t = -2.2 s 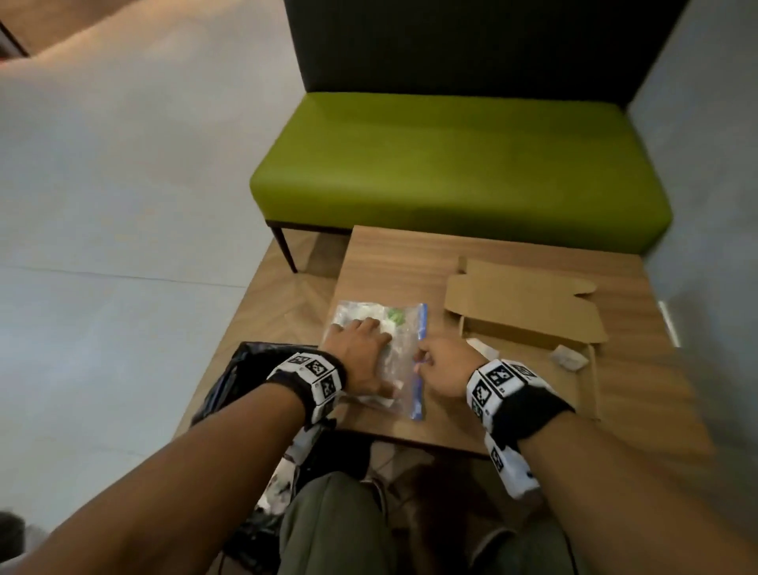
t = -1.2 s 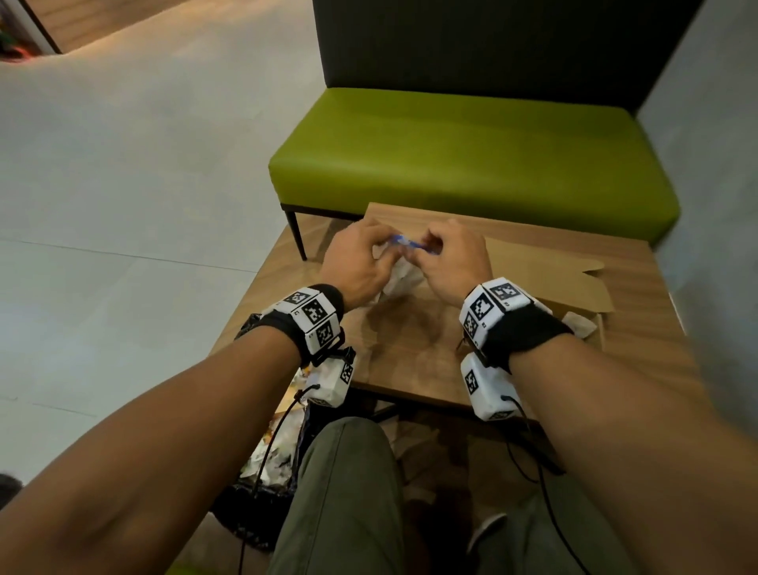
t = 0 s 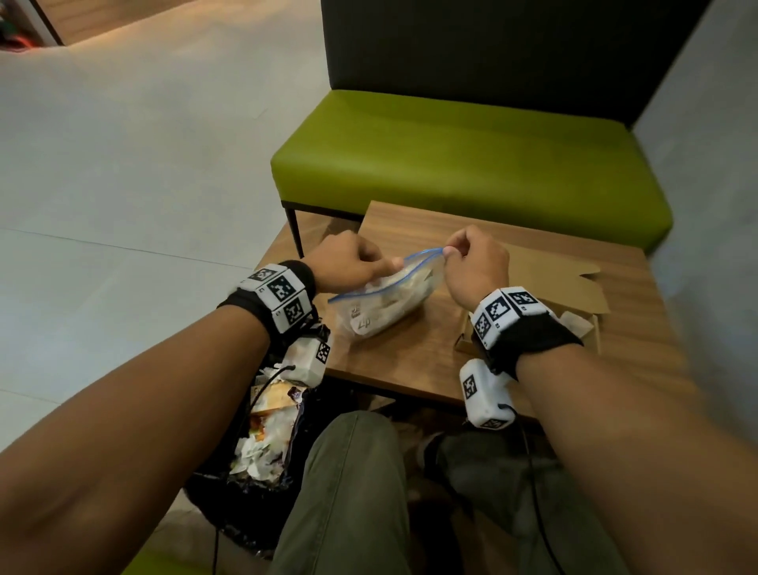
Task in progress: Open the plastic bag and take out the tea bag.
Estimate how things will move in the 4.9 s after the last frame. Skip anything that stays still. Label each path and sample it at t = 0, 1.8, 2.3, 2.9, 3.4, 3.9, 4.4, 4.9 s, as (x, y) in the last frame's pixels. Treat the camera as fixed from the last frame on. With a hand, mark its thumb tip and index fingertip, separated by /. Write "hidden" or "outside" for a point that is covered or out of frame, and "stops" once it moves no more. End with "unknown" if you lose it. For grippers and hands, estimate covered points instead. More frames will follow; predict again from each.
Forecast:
clear plastic bag with blue zip: (388, 296) (414, 306) (407, 301) (401, 294) (403, 297) (403, 292) (413, 296) (477, 304)
white tea bag with orange tag: hidden hidden hidden hidden hidden hidden (463, 256) (488, 237)
left hand: (400, 262)/(382, 278) (374, 298)/(381, 305) (367, 297)/(377, 303) (366, 292)/(369, 298) (356, 289)/(364, 297) (353, 288)/(358, 295) (369, 282)/(358, 273) (486, 225)/(479, 226)

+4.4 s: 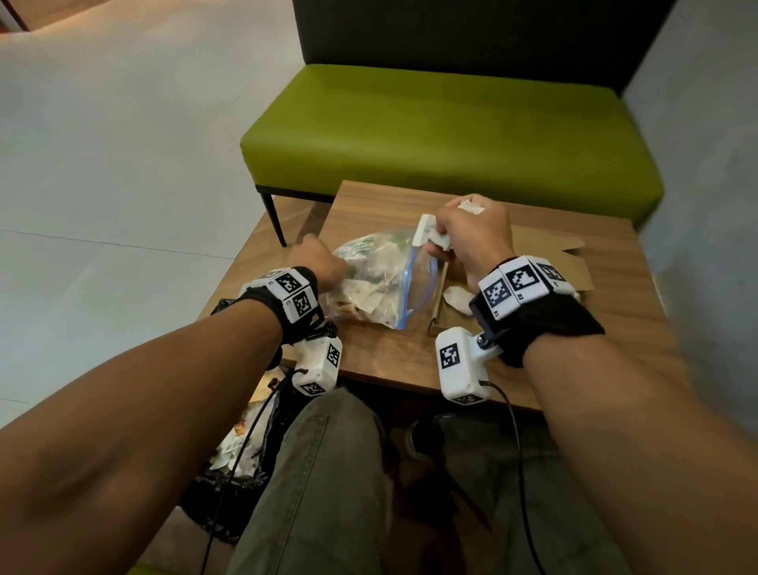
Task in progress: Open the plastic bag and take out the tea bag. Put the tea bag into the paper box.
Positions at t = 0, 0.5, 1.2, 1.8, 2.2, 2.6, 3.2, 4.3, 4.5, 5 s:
clear plastic bag with blue zip: (377, 279) (409, 259) stops
white tea bag with orange tag: (429, 232) (454, 209) (481, 180) (561, 161) (526, 200) (496, 260) (497, 258) (505, 256) (504, 257) (497, 250)
white tea bag with orange tag: hidden hidden hidden hidden hidden hidden (551, 297) (517, 297) stops
small white tea bag: hidden hidden (528, 240) (605, 224) (583, 254) (578, 263) (570, 274) (554, 292) (552, 297) (550, 300)
left hand: (334, 265)/(323, 256) (451, 195)/(443, 197) (473, 168)/(482, 158) (564, 156)/(571, 135) (531, 193)/(539, 187) (519, 245)/(512, 250) (530, 219)/(533, 245) (514, 226)/(519, 235) (514, 224)/(515, 233) (499, 213)/(502, 223)
right hand: (439, 228)/(438, 216) (451, 199)/(464, 193) (522, 219)/(522, 202) (583, 188)/(588, 183) (542, 253)/(547, 245) (559, 226)/(559, 235) (560, 230)/(569, 258) (533, 255)/(550, 253) (529, 260)/(537, 258) (524, 266)/(528, 266)

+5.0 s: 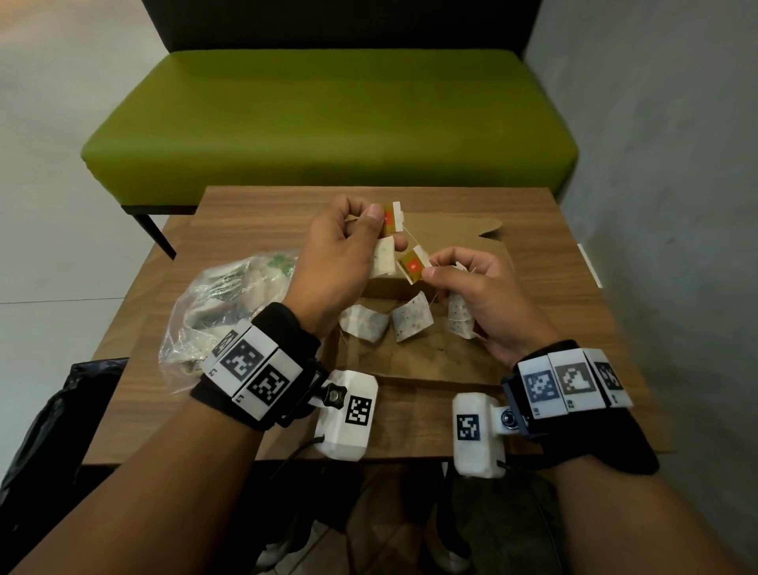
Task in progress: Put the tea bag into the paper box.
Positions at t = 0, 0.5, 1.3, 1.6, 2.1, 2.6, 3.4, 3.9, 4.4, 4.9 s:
white tea bag with orange tag: (383, 257) (378, 261) (385, 278) (381, 273) (380, 275) (384, 282) (360, 251) hidden hidden hidden
white tea bag with orange tag: (412, 317) (413, 315) (415, 313) (424, 310) (424, 310) (443, 306) (447, 316) stops
small white tea bag: (461, 314) (464, 309) (458, 303) (461, 301) (455, 304) (463, 302) (423, 367) stops
left hand: (375, 206)/(382, 219) (379, 216)/(378, 220) (417, 255)/(410, 258) (401, 236)/(406, 246) (397, 235)/(401, 252) (401, 244)/(404, 260) (360, 240)/(367, 239) (383, 224)/(375, 252) (420, 245)/(417, 247) (373, 219)/(389, 251)
right hand: (422, 273)/(425, 273) (430, 270)/(435, 271) (427, 256)/(429, 260) (430, 253)/(431, 258) (428, 253)/(418, 255) (434, 249)/(428, 257) (458, 248)/(465, 257) (445, 248)/(442, 236) (435, 252)/(438, 243) (450, 258)/(443, 243)

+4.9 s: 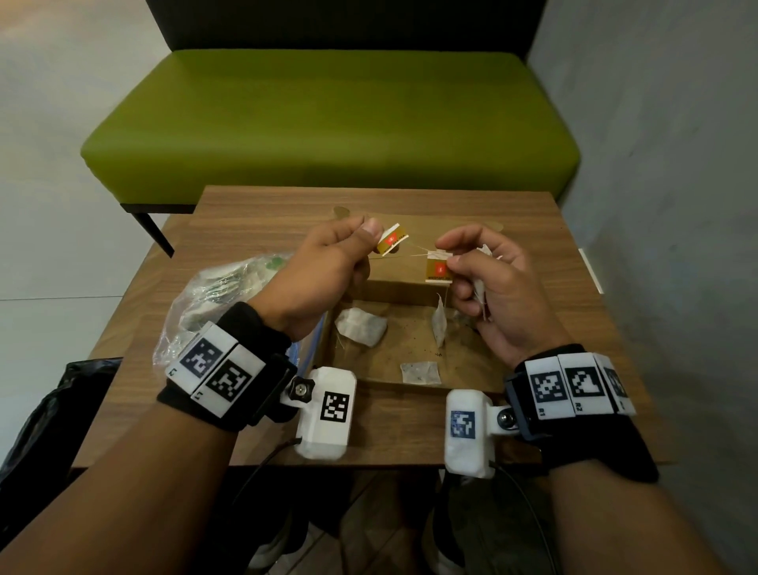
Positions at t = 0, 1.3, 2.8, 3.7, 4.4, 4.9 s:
white tea bag with orange tag: hidden (373, 266) (366, 256) (351, 250) (347, 250) (370, 270)
left hand: (372, 222)/(387, 254) (414, 278)/(415, 258) (414, 260)/(405, 262) (385, 253)/(388, 261) (377, 252)/(401, 236) (427, 294)/(424, 221)
right hand: (449, 262)/(442, 247) (452, 255)/(447, 248) (427, 265)/(423, 268) (429, 277)/(431, 277) (425, 275)/(427, 260) (424, 269)/(430, 253)

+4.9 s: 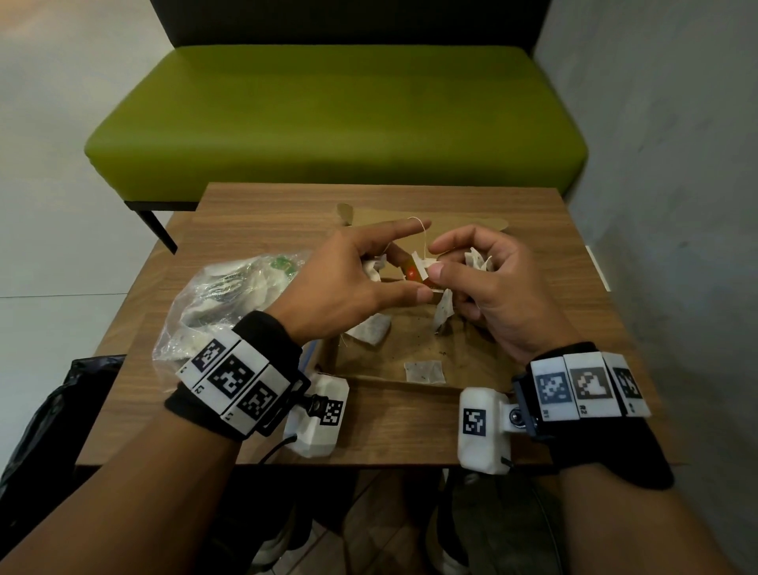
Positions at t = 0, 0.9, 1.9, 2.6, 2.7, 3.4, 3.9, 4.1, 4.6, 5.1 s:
white tea bag with orange tag: (373, 268) (347, 247) (353, 256) (357, 253) (358, 252) (358, 255) (364, 269) (363, 275) (396, 279) (398, 269)
white tea bag with orange tag: (444, 308) (442, 319) (437, 307) (434, 318) (434, 323) (449, 311) (449, 308) (449, 304) (441, 301) (444, 300)
left hand: (432, 292)/(429, 218) (388, 238)/(389, 256) (412, 272)/(407, 269) (405, 256)/(393, 255) (406, 256)/(396, 255) (390, 251)/(396, 255) (373, 222)/(404, 237) (377, 255)/(401, 240) (418, 251)/(440, 242) (410, 279)/(406, 234)
right hand: (429, 267)/(434, 250) (436, 259)/(436, 258) (444, 253)/(443, 253) (415, 279)/(417, 257) (407, 291)/(408, 265) (469, 219)/(446, 218) (476, 213)/(488, 244) (466, 242)/(487, 257) (436, 263)/(421, 236) (448, 237)/(433, 256)

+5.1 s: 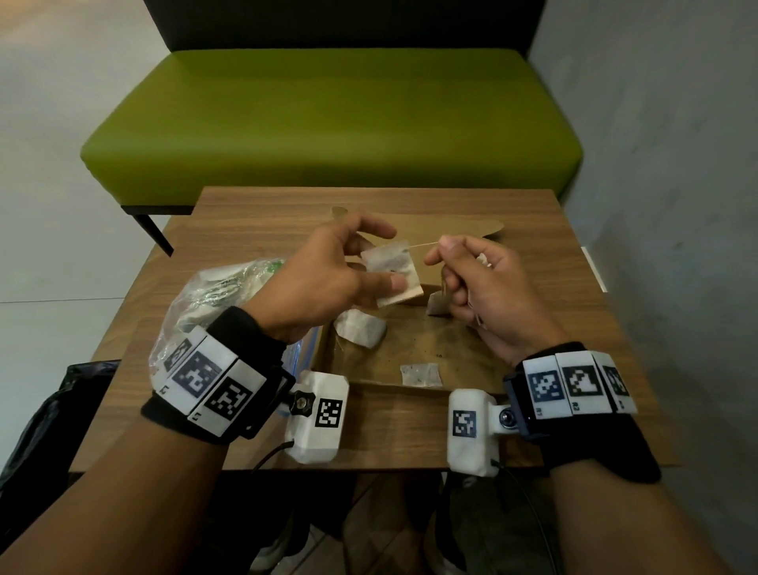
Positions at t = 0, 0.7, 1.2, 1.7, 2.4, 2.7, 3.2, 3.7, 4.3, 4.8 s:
white tea bag with orange tag: (392, 273) (400, 262) (415, 262) (401, 238) (385, 254) (393, 249) (404, 246) (403, 247) (412, 245) (395, 229)
left hand: (404, 283)/(399, 238) (396, 233)/(393, 221) (424, 293)/(412, 268) (382, 225)/(390, 223) (378, 240)/(380, 237) (382, 255)/(394, 219) (397, 222)/(407, 224) (399, 238)/(392, 244) (413, 229)/(414, 231) (397, 214)/(382, 228)
right hand: (442, 240)/(427, 259) (416, 269)/(417, 272) (428, 250)/(423, 267) (436, 245)/(425, 236) (445, 233)/(438, 250) (425, 237)/(416, 239) (406, 265)/(403, 247) (400, 269)/(390, 266) (405, 263)/(392, 260) (409, 256)/(395, 269)

